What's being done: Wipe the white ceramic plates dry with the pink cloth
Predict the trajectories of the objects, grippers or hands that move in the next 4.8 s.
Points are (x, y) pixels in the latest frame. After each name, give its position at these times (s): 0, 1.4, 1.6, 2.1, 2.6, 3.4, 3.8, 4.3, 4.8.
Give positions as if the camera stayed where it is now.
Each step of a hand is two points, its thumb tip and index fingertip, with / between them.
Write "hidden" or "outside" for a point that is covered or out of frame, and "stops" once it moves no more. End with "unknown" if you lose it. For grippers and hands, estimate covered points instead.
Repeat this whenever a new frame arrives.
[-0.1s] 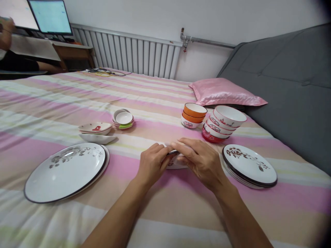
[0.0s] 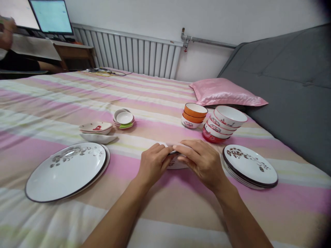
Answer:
white floral plate with dark rim: (174, 159) (174, 154) (173, 152) (170, 149) (173, 157) (173, 156) (172, 152) (172, 150) (171, 155)
pink cloth: (180, 158) (193, 156) (190, 155) (187, 156) (182, 157) (188, 152) (188, 153) (188, 152) (180, 157)
left hand: (172, 154)/(175, 151) (166, 148)/(169, 147) (162, 147)/(164, 148) (158, 144)/(156, 152) (167, 158)/(175, 150) (167, 152)/(173, 152) (166, 149)/(167, 150) (165, 147)/(166, 148) (168, 159)/(176, 153)
right hand: (180, 158)/(175, 147) (190, 144)/(188, 140) (189, 145)/(187, 143) (187, 148)/(186, 147) (189, 156)/(179, 150) (191, 151)/(185, 143) (187, 148)/(185, 142) (189, 147)/(188, 142) (188, 156)/(178, 150)

